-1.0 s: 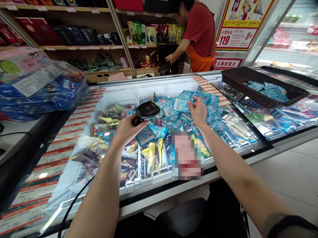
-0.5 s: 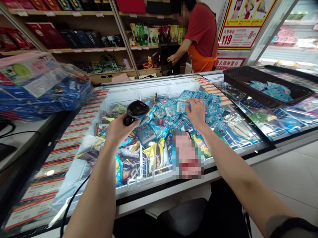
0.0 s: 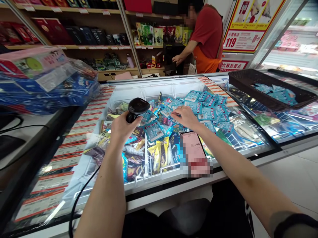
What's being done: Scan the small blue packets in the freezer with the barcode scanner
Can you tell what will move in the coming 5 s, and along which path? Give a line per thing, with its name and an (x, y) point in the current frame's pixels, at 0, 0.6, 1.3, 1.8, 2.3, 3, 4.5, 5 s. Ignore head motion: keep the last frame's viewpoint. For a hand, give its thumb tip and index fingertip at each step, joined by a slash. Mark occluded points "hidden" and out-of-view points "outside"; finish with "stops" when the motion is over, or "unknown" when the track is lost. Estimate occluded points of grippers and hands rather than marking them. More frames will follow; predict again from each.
black barcode scanner: (137, 108) (137, 109) (158, 116) (162, 118) (162, 119) (148, 110) (124, 107) (135, 108)
small blue packet: (154, 132) (156, 130) (179, 108) (178, 105) (177, 106) (182, 108) (186, 107) (186, 107)
small blue packet: hidden hidden (144, 115) (144, 115) (144, 115) hidden (137, 119) (155, 109)
left hand: (141, 118)/(135, 118) (141, 119)/(135, 119) (160, 127)/(154, 127) (163, 128)/(156, 128) (163, 128)/(157, 128) (151, 120)/(145, 122) (130, 116)/(128, 119) (139, 117)/(136, 121)
right hand: (171, 115)/(172, 117) (156, 132)/(157, 120) (185, 107)/(189, 106) (185, 106)/(189, 105) (185, 107)/(189, 106) (190, 105)/(190, 103) (143, 116)/(150, 112) (161, 105)/(165, 105)

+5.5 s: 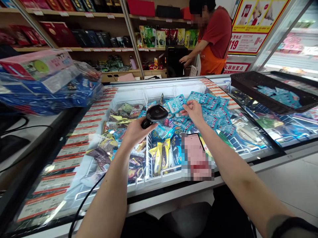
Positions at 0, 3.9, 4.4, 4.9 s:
black barcode scanner: (155, 114) (155, 114) (160, 116) (162, 117)
left hand: (157, 125)/(151, 126) (158, 125)/(154, 126) (162, 127)/(157, 128) (164, 127)/(157, 127)

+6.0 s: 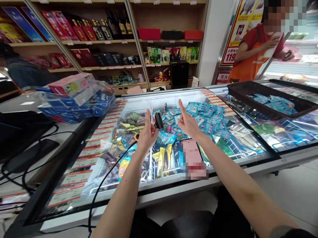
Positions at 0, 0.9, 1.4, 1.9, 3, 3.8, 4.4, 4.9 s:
black barcode scanner: (158, 121) (158, 121) (156, 123) (212, 111) (195, 109) (189, 119) stops
left hand: (157, 129)/(147, 111) (148, 127)/(160, 143) (156, 139)/(149, 137) (198, 127)/(198, 129) (165, 118)/(160, 116) stops
right hand: (181, 121)/(179, 102) (197, 111)/(192, 132) (178, 131)/(179, 145) (212, 119)/(207, 114) (195, 116)/(195, 116) (191, 124)/(191, 127) stops

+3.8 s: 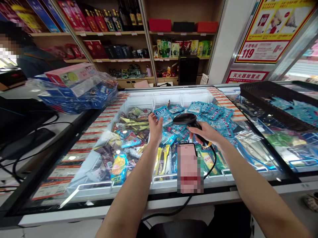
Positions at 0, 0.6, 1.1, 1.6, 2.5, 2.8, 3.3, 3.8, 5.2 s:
black barcode scanner: (189, 122) (188, 122) (188, 123) (187, 115) (189, 115) (189, 114) (190, 114) (189, 115) (185, 119)
small blue packet: (163, 116) (163, 116) (163, 117) (164, 117) (145, 120) (140, 121) (138, 123) stops
right hand: (190, 129)/(190, 132) (189, 130)/(190, 133) (188, 130)/(189, 132) (186, 119)/(185, 120) (187, 117)/(185, 119) (187, 116)/(186, 119) (187, 114)/(186, 117) (186, 115)/(185, 118) (183, 123)/(183, 125)

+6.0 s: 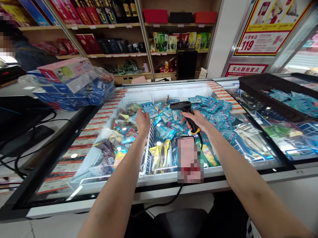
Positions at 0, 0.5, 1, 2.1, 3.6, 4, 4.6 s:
small blue packet: (150, 110) (142, 115) (140, 114) (140, 114) (140, 114) (140, 114) hidden
small blue packet: hidden hidden hidden (162, 117) (156, 105) (153, 104) (149, 111)
left hand: (148, 113)/(144, 108) (140, 118)/(132, 112) (155, 114)/(155, 110) (168, 113)/(165, 108) (156, 107)/(152, 106) (154, 107)/(149, 105) (151, 112)/(145, 103)

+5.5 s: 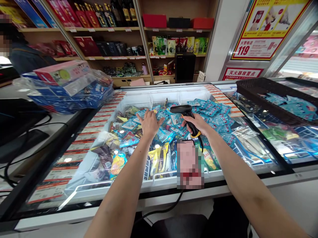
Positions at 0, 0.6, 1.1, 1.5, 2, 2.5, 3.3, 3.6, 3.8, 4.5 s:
black barcode scanner: (185, 114) (185, 113) (185, 114) (184, 115) (184, 115) (185, 114) (190, 110) (193, 109) stops
small blue packet: (158, 118) (152, 110) (154, 111) (154, 111) (154, 111) (147, 109) (137, 114) stops
left hand: (163, 117)/(159, 114) (153, 112)/(146, 110) (157, 114)/(146, 105) (157, 114)/(146, 106) (157, 114)/(146, 106) (151, 113)/(140, 105) (157, 116)/(158, 114) (158, 115)/(160, 110) (166, 116)/(168, 111) (165, 112)/(161, 111)
right hand: (184, 117)/(184, 122) (183, 118)/(182, 119) (184, 118)/(183, 121) (184, 119)/(184, 122) (184, 121)/(184, 123) (184, 118)/(182, 119) (187, 112)/(187, 114) (189, 111)/(190, 113) stops

